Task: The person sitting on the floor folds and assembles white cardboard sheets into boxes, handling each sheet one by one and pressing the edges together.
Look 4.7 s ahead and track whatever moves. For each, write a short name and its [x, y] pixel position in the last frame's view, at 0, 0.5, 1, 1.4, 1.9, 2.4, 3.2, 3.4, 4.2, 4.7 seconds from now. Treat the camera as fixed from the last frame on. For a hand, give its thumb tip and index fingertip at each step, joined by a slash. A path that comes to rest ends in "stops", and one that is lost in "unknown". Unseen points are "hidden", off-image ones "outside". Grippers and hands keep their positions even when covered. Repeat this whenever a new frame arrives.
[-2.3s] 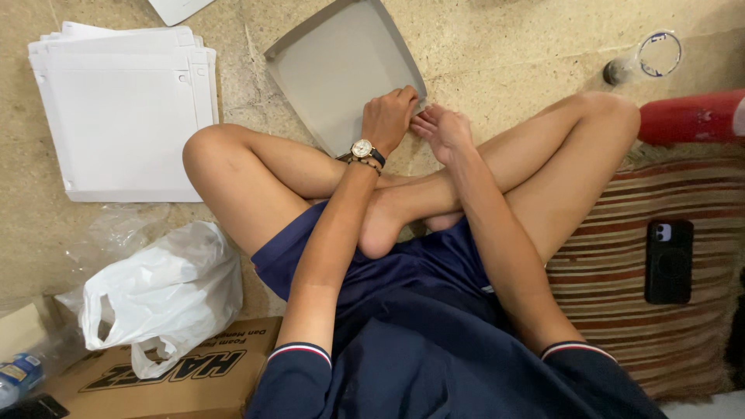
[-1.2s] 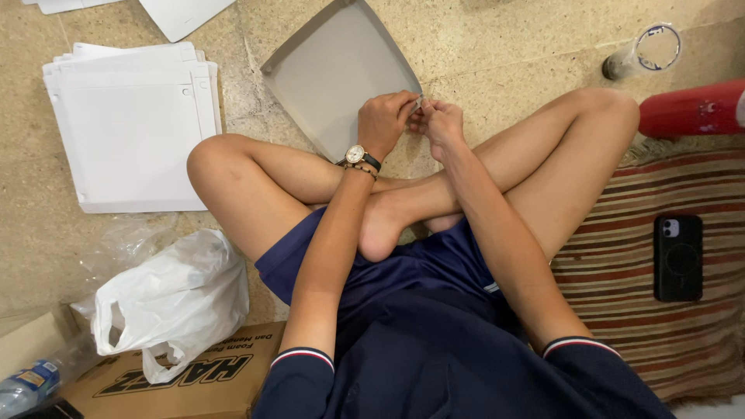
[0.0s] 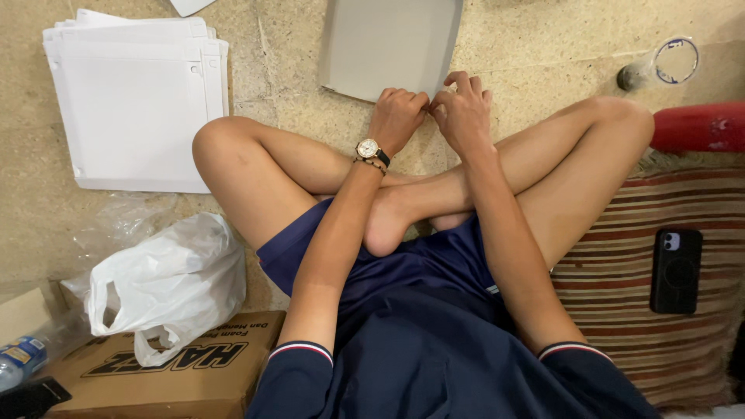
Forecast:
shallow white cardboard box lid: [390, 41] [385, 42] [386, 37] [382, 31] [399, 30] [417, 20] [526, 6] outside outside [473, 22]
deep white cardboard box base: hidden hidden hidden outside outside outside outside outside [383, 31] [383, 31]
left hand: [416, 108]/[418, 111] [424, 111]/[420, 112] [366, 71]/[349, 48] outside outside outside outside outside [402, 35]/outside [351, 6]/outside
right hand: [437, 109]/[437, 110] [431, 115]/[433, 114] [452, 104]/[459, 69] [436, 86]/[448, 74] [445, 60]/[458, 55] [470, 46]/[471, 57] [581, 44]/[583, 43] [603, 48]/[621, 11] [421, 144]/[455, 80] [526, 65]/[545, 42]

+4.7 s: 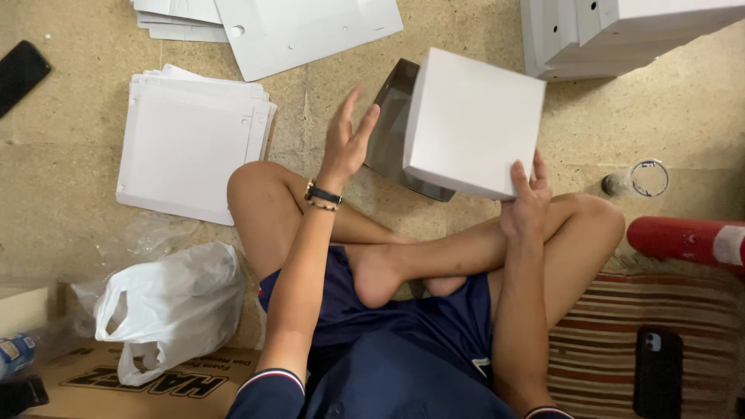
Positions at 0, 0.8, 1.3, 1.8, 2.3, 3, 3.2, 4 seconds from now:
shallow white cardboard box lid: [475, 125] [444, 129] stops
deep white cardboard box base: [402, 130] [425, 185] stops
left hand: [379, 104]/[359, 86] [394, 155]/[381, 133] [382, 158]/[374, 131] [385, 193]/[373, 136] [390, 191]/[375, 135] [375, 173]/[377, 135] [388, 190]/[377, 135] [374, 179]/[380, 139]
right hand: [517, 164]/[534, 148] [489, 158]/[506, 143] [473, 167]/[499, 152] [473, 168]/[498, 150] [470, 165]/[496, 149] stops

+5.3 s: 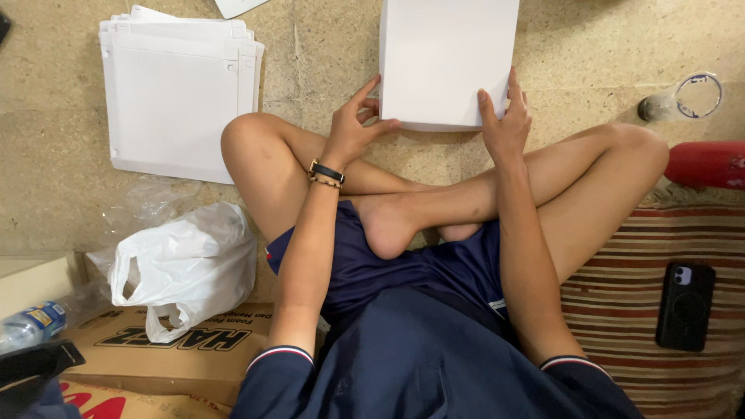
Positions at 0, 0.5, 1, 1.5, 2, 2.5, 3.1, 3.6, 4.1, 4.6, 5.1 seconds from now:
shallow white cardboard box lid: [448, 55] [444, 53] [434, 80] [435, 82] [435, 87] [431, 84] outside outside outside outside outside
deep white cardboard box base: [434, 128] [430, 129] hidden hidden hidden hidden hidden outside outside outside outside
left hand: [398, 123]/[376, 77] [391, 115]/[371, 84] [379, 30]/[351, 6] [383, 28]/[366, 8] [375, 32]/[374, 30] [401, 52]/[366, 24] [359, 36]/outside [422, 118]/[380, 48] [428, 115]/[381, 49] stops
right hand: [483, 93]/[515, 70] [480, 94]/[508, 72] [499, 40]/[521, 28] [497, 27]/[500, 21] [501, 29]/[495, 28] [501, 28]/[494, 24] [560, 49]/[585, 36] outside outside outside outside

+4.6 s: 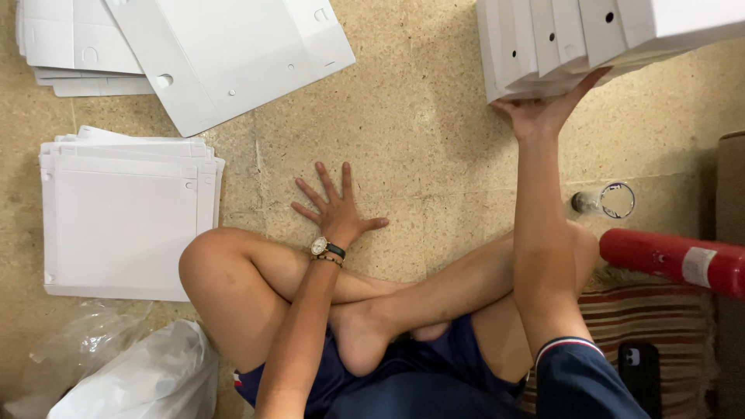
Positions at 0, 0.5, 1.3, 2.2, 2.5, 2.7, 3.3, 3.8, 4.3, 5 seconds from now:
shallow white cardboard box lid: [693, 16] outside hidden hidden hidden hidden hidden hidden hidden hidden
deep white cardboard box base: [610, 28] [603, 4] hidden hidden hidden hidden hidden hidden hidden hidden
stack of assembled white boxes: [556, 49] [555, 26] [543, 21] stops
large die-cut cardboard sheet, white with grey reverse: [225, 44] [225, 44] [235, 45] [217, 45] [215, 28] [203, 2] [63, 84] [256, 96] [379, 161] [392, 173]
left hand: [394, 224]/[344, 164] [392, 224]/[344, 164] [388, 222]/[343, 162] [293, 99]/[253, 72] [220, 77]/[230, 41] [189, 26]/outside outside [227, 178]/[225, 176] [326, 179]/[318, 170] [338, 184]/[312, 150]
right hand: [602, 77]/[562, 89] [599, 31]/[537, 35] [303, 66]/[362, 43] [310, 16]/[325, 10] [303, 13]/[319, 11] outside [322, 154]/[345, 113] [340, 91]/[351, 83] [477, 181]/[481, 187] [452, 184]/[463, 153]

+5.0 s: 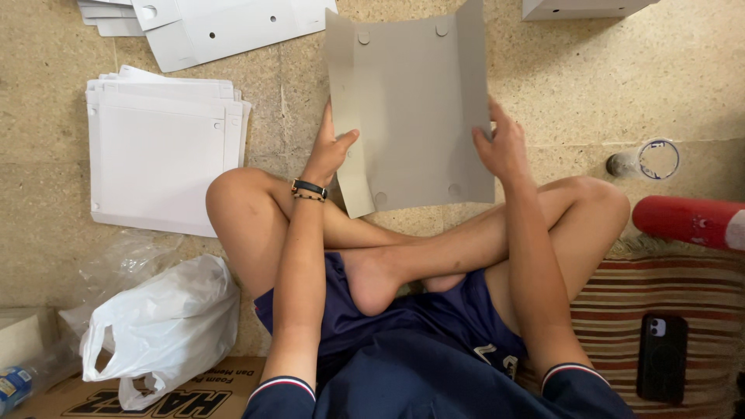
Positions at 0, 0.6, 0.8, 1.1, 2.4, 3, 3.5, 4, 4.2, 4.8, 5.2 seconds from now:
large die-cut cardboard sheet, white with grey reverse: [410, 113] [402, 93] [385, 85] [394, 91] [399, 101] [398, 102] [384, 98] [369, 94] stops
left hand: [356, 127]/[332, 92] [398, 142]/[373, 102] [428, 192]/[432, 140] [394, 191]/[424, 164] [399, 201]/[415, 176] [399, 190]/[421, 161] [430, 171]/[440, 130] [412, 157]/[425, 122] [415, 159]/[425, 121] [422, 156]/[429, 123] [421, 158]/[432, 121]
right hand: [473, 131]/[487, 98] [457, 143]/[467, 125] [442, 142]/[447, 136] [485, 122]/[505, 111] [490, 129]/[500, 129] [487, 133]/[497, 121] [445, 129]/[441, 125] [445, 137]/[447, 141] [442, 139]/[448, 131] [427, 140]/[440, 126] [426, 142]/[438, 126]

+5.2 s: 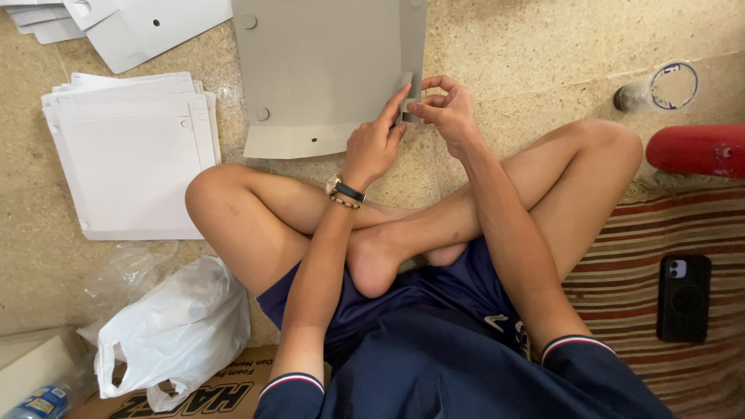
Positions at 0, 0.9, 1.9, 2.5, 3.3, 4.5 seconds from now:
large die-cut cardboard sheet, white with grey reverse: [329, 66] [326, 67] [391, 70] [405, 82] [408, 81] [404, 72]
left hand: [403, 126]/[408, 84] [405, 129]/[406, 93] [366, 155]/[371, 138] [360, 147]/[356, 146] [368, 147]/[359, 144] [368, 137]/[364, 148]
right hand: [407, 107]/[419, 87] [405, 109]/[416, 91] [387, 135]/[395, 135] [376, 153]/[375, 144] [379, 150]/[376, 144] [375, 140]/[384, 144]

